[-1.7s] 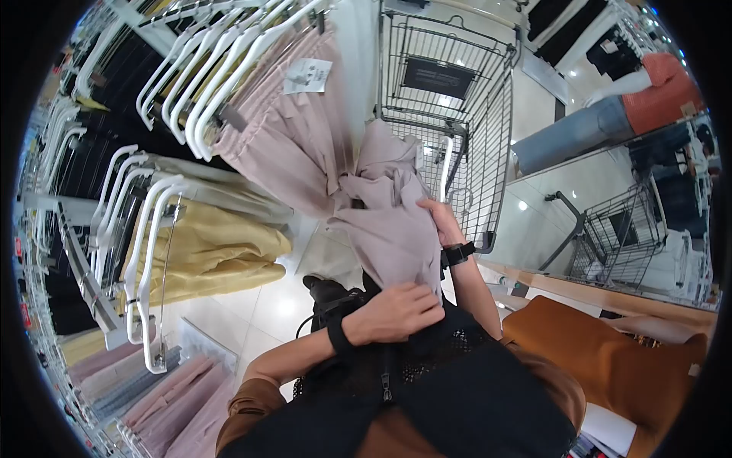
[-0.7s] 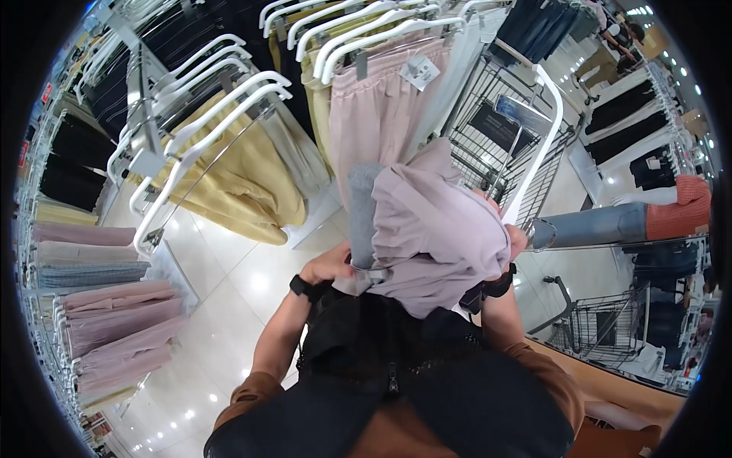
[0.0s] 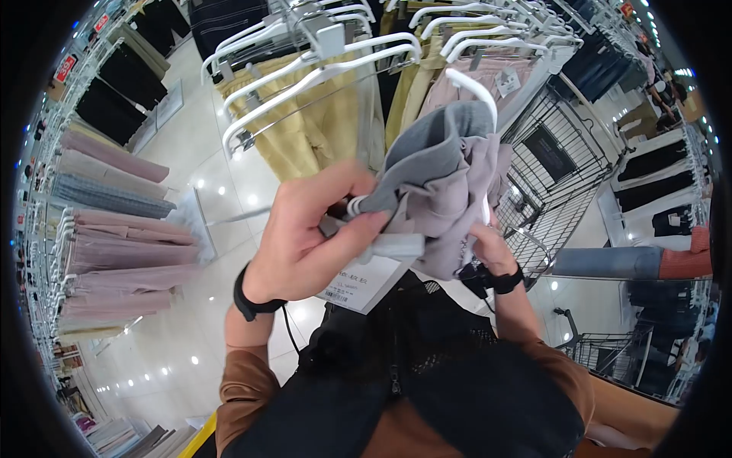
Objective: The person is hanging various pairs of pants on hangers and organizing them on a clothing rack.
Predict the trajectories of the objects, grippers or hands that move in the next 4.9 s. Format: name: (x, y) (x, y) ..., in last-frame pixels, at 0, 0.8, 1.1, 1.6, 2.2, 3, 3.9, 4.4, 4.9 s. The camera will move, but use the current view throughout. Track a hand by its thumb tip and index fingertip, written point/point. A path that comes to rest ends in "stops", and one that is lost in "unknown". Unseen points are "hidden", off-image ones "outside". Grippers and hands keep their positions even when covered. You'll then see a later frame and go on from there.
mauve pants with gray waistband: (440, 195) (304, 268) (332, 255) (379, 279) (374, 289) (279, 342) (229, 327) (229, 307) (244, 317)
white clip hanger: (489, 183) (388, 245) (437, 154) (490, 166) (520, 184) (366, 268) (199, 228) (203, 210) (199, 245)
left hand: (365, 207)/(358, 197) (242, 199)/(230, 194) (258, 256)/(239, 227) (308, 228)/(316, 206) (265, 287)/(267, 272) (238, 295)/(222, 259) (220, 288)/(202, 290) (198, 256)/(187, 268) (219, 255)/(196, 260)
right hand: (462, 216)/(456, 188) (315, 261)/(353, 208) (385, 172)/(388, 126) (447, 214)/(426, 145) (505, 221)/(471, 174) (400, 294)/(358, 301) (191, 231)/(227, 227) (182, 203)/(235, 199) (185, 232)/(221, 230)

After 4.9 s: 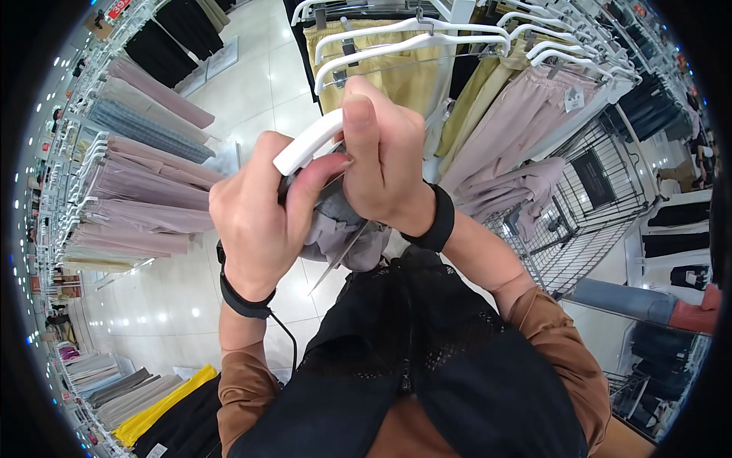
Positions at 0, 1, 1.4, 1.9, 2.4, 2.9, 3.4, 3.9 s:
mauve pants with gray waistband: (343, 235) (340, 226) (364, 221) (436, 187) (506, 139) (525, 140) (555, 140) (556, 143)
white clip hanger: (320, 135) (378, 129) (313, 136) (370, 139) (489, 131) (511, 147) (510, 124) (513, 110)
left hand: (336, 155)/(303, 155) (221, 192)/(191, 157) (156, 223)/(167, 216) (245, 234)/(256, 221) (352, 229)/(312, 171) (530, 180)/(507, 140) (534, 152)/(509, 122) (542, 143)/(504, 108)
right hand: (330, 103)/(349, 129) (415, 186)/(417, 168) (432, 189)/(429, 173) (527, 155)/(497, 120) (523, 132)/(512, 130) (530, 154)/(524, 131) (547, 141)/(549, 116) (539, 119)/(535, 103)

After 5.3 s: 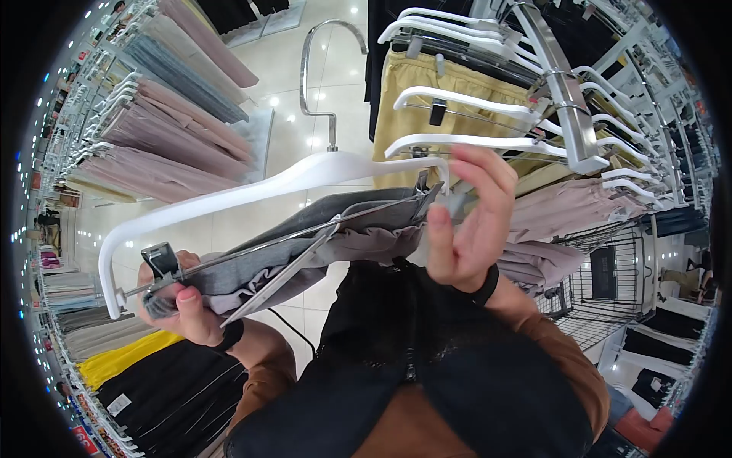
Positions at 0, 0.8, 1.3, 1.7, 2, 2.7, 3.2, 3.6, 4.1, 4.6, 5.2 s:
mauve pants with gray waistband: (320, 246) (265, 258) (235, 233) (247, 266) (253, 256) (270, 178) (318, 129) (376, 106) (432, 125) (437, 157) (446, 155)
white clip hanger: (326, 168) (200, 163) (211, 126) (259, 178) (194, 222) (285, 70) (393, 52) (467, 39) (504, 64) (504, 81) (507, 82)
white clip hanger: (526, 145) (526, 145) (526, 145) (526, 145) (465, 176) (533, 168) (512, 171) (522, 167) stops
left hand: (181, 285)/(166, 269) (161, 223)/(178, 203) (174, 189)/(171, 174) (161, 248)/(138, 222) (108, 241)/(106, 212) (173, 119)/(174, 115) (286, 41)/(286, 37) (346, 10)/(345, 10) (408, 31)/(409, 32) (410, 62)/(412, 66) (416, 87)/(410, 78)
right hand: (436, 194)/(463, 153) (193, 213)/(206, 166) (210, 182)/(227, 145) (215, 239)/(208, 154) (444, 202)/(448, 191) (474, 164)/(479, 148) (471, 192)/(467, 184) (485, 201)/(486, 192) (485, 209)/(492, 196) (485, 168)/(510, 156) (513, 175)/(518, 176)

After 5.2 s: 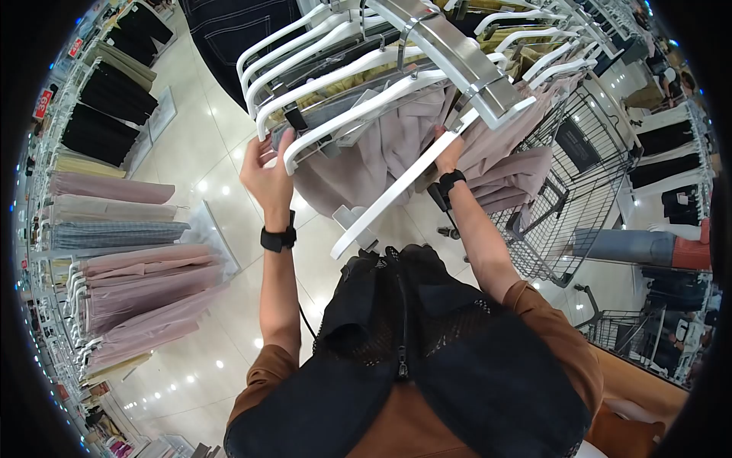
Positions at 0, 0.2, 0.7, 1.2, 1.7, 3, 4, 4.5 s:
white clip hanger: (372, 60) (356, 51) stops
white clip hanger: (400, 88) (400, 88) (397, 107) (351, 124) (404, 252) (581, 250) (633, 211) (591, 206)
mauve pants with gray waistband: (515, 177) (515, 177) (515, 177) (515, 177) (515, 177) (544, 178) (581, 199) (539, 206)
left hand: (290, 131)/(280, 124) (255, 150)/(252, 148) (371, 154)/(363, 150) (295, 220)/(293, 213) (397, 303)/(393, 300) (552, 184)/(549, 182) (544, 197)/(538, 189) (560, 196)/(551, 177)
right hand: (438, 128)/(444, 126) (452, 122)/(454, 124) (453, 191)/(458, 184) (488, 212)/(489, 203) (527, 210)/(528, 201) (576, 247)/(571, 259) (613, 242)/(614, 228) (580, 236)/(571, 213)

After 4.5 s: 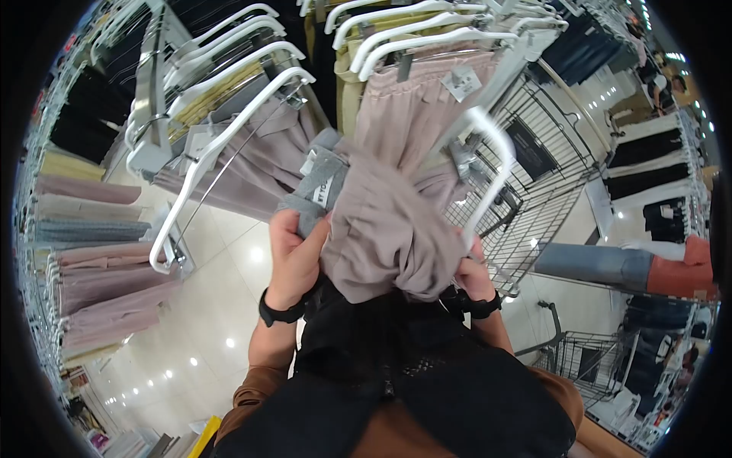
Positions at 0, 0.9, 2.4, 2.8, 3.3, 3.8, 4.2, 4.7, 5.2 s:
white clip hanger: (475, 223) (424, 223) (180, 392) (163, 389) (164, 382) (142, 372) (154, 390) (178, 342) (222, 402)
mauve pants with gray waistband: (383, 223) (294, 230) (182, 358) (200, 376) (206, 359) (203, 358) (195, 348) (206, 337) (211, 380)
left hand: (327, 216)/(326, 190) (180, 358)/(159, 335) (149, 413)/(126, 387) (165, 408)/(148, 400) (186, 408)/(165, 394) (168, 401)/(152, 396) (170, 406)/(153, 401) (168, 375)/(163, 370) (194, 454)/(186, 436)
right hand: (453, 263)/(444, 232) (357, 225)/(343, 149) (195, 381)/(235, 391) (225, 364)/(242, 339) (160, 398)/(171, 368) (126, 382)/(153, 359) (139, 392)/(159, 377) (217, 408)/(219, 394) (220, 294)/(205, 272)

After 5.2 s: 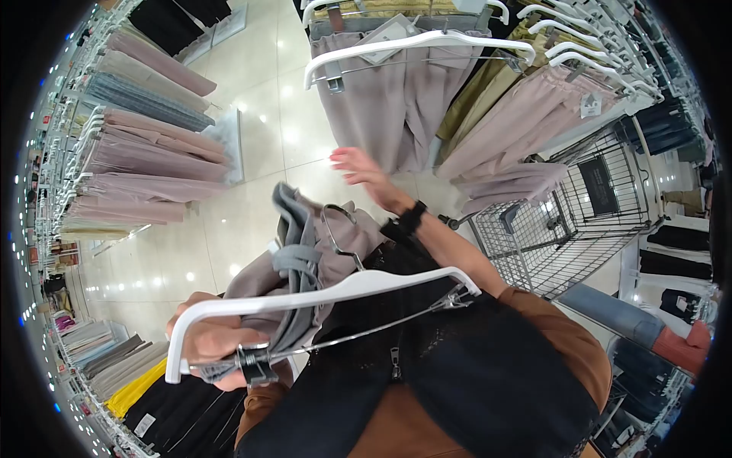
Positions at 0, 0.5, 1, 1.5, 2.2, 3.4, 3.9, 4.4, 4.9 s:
white clip hanger: (364, 284) (347, 244) (405, 214) (425, 196) (453, 191) (497, 158) (450, 158) (457, 143) (454, 138)
mauve pants with gray waistband: (300, 269) (349, 260) (431, 205) (450, 185) (475, 193) (511, 190) (514, 162) (495, 169) (500, 172)
left hand: (259, 367)/(262, 334) (256, 331)/(223, 306) (324, 252)/(322, 249) (340, 250)/(366, 245) (386, 237)/(389, 222) (526, 213)/(496, 168) (475, 174)/(454, 154) (470, 162)/(454, 157) (464, 156)/(446, 151)
right hand: (348, 177)/(336, 150) (410, 193)/(408, 198) (503, 173)/(495, 173) (513, 166)/(507, 153) (527, 174)/(529, 153) (514, 205)/(522, 183) (522, 181)/(534, 168) (508, 168)/(517, 154) (517, 163)/(519, 155)

